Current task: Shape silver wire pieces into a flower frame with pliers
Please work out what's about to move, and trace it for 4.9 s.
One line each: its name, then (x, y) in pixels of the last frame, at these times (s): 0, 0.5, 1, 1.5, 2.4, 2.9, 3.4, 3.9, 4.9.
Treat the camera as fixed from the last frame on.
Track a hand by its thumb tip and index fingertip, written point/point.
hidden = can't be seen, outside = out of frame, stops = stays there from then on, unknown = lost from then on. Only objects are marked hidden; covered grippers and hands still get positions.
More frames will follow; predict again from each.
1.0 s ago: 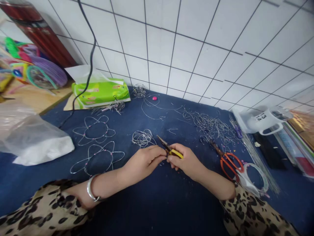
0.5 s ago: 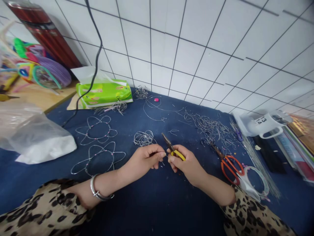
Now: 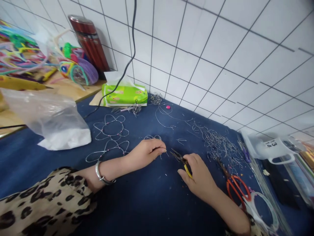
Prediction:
yellow-handled pliers: (184, 163) (181, 166) (185, 164) (191, 163) (187, 161) (183, 162) (181, 163) (185, 166) (182, 162)
short silver wire piece: (167, 153) (167, 154) (167, 154) (174, 160) (176, 164) (173, 164) (173, 164) (165, 154) (166, 153)
left hand: (165, 149)/(166, 152) (164, 149)/(166, 152) (165, 150)/(168, 152) (169, 160)/(173, 162) (175, 168)/(177, 163) (173, 163)/(173, 167) (172, 162)/(171, 167) (164, 153)/(163, 157) (164, 150)/(162, 156)
right hand: (181, 170)/(182, 161) (179, 170)/(179, 164) (183, 169)/(180, 166) (187, 166)/(185, 165) (183, 164)/(181, 166) (179, 167)/(178, 169) (176, 168)/(176, 170) (182, 169)/(184, 164) (182, 167)/(184, 158)

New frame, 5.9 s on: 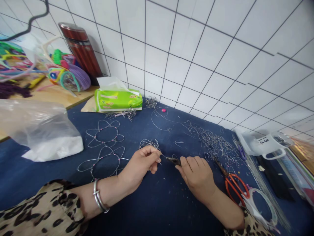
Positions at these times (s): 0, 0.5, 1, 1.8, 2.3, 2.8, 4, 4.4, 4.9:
yellow-handled pliers: (181, 163) (176, 168) (176, 167) (176, 166) (176, 166) (176, 166) (177, 173) stops
left hand: (161, 152)/(159, 158) (161, 150)/(161, 155) (161, 152)/(161, 157) (161, 151)/(161, 156) (162, 151)/(162, 154) (161, 151)/(162, 155) (162, 152)/(162, 152) (163, 153)/(163, 153) (165, 156)/(165, 156)
right hand: (180, 168)/(181, 159) (176, 172)/(177, 165) (176, 171)/(177, 165) (176, 171)/(177, 163) (177, 171)/(179, 162) (178, 171)/(178, 161) (175, 173)/(171, 184) stops

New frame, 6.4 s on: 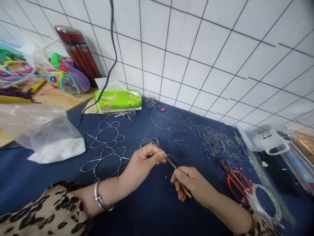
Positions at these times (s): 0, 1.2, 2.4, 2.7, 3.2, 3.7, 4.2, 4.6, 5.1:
right hand: (174, 171)/(173, 183) (176, 170)/(173, 183) (174, 173)/(173, 186) (173, 177)/(173, 188) (173, 176)/(173, 187) (175, 173)/(173, 185) stops

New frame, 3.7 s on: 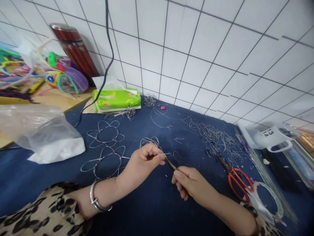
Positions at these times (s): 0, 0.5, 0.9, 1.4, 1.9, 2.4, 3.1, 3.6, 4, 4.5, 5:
left hand: (165, 155)/(162, 156) (164, 157)/(166, 156) (164, 155)/(164, 154) (165, 155)/(164, 154) (164, 155)/(164, 154) (165, 155)/(165, 155) (165, 157)/(165, 156) (165, 158)/(168, 157) (164, 158)/(165, 163) (163, 158)/(165, 162) (164, 157)/(166, 160)
right hand: (175, 172)/(174, 183) (176, 170)/(174, 182) (175, 171)/(174, 182) (175, 171)/(174, 182) (175, 172)/(174, 182) (175, 171)/(173, 182) (176, 170)/(174, 182) (175, 171)/(175, 182) (175, 173)/(176, 183) (175, 175)/(181, 186) (175, 174)/(178, 184)

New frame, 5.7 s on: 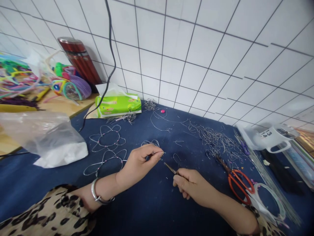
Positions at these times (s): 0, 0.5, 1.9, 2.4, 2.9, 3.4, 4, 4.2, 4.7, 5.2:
short silver wire piece: (163, 153) (166, 157) (165, 159) (163, 162) (160, 150) (166, 157) (168, 156) (168, 156) (168, 158) (164, 162)
left hand: (161, 155)/(163, 157) (164, 159)/(166, 160) (163, 160)/(166, 161) (161, 159)/(165, 160) (158, 150)/(159, 151) (163, 159)/(164, 161) (165, 160)/(168, 158) (165, 160)/(168, 158) (164, 161)/(168, 160) (161, 162)/(165, 163)
right hand: (175, 176)/(175, 186) (176, 173)/(174, 183) (175, 173)/(176, 184) (175, 178)/(180, 188) (177, 172)/(176, 183) (178, 176)/(174, 184) (176, 174)/(173, 183) (176, 174)/(172, 184) (175, 176)/(174, 188) (174, 182)/(174, 192)

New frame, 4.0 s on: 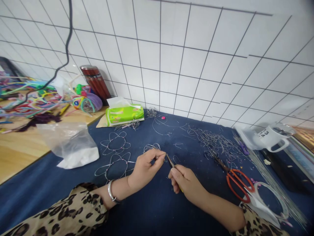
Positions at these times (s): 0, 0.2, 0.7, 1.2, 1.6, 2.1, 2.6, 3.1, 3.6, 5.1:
yellow-handled pliers: (174, 168) (174, 168) (174, 170) (173, 173) (173, 168) (176, 165) (174, 167) (180, 165) (181, 163) (180, 161)
short silver wire piece: (165, 154) (166, 154) (165, 156) (162, 159) (162, 153) (170, 150) (166, 151) (167, 151) (177, 163) (171, 163)
left hand: (163, 157)/(165, 156) (163, 158)/(166, 156) (162, 158)/(165, 158) (159, 159)/(163, 159) (161, 153)/(163, 153) (169, 147)/(169, 147) (164, 147)/(165, 148) (166, 150)/(169, 151) (175, 165)/(180, 163) (110, 162)/(113, 162)
right hand: (173, 169)/(170, 178) (172, 169)/(170, 179) (172, 171)/(172, 182) (171, 176)/(172, 186) (172, 171)/(172, 181) (175, 165)/(174, 175) (172, 167)/(172, 178) (176, 169)/(175, 174) (174, 167)/(174, 168) (175, 166)/(174, 169)

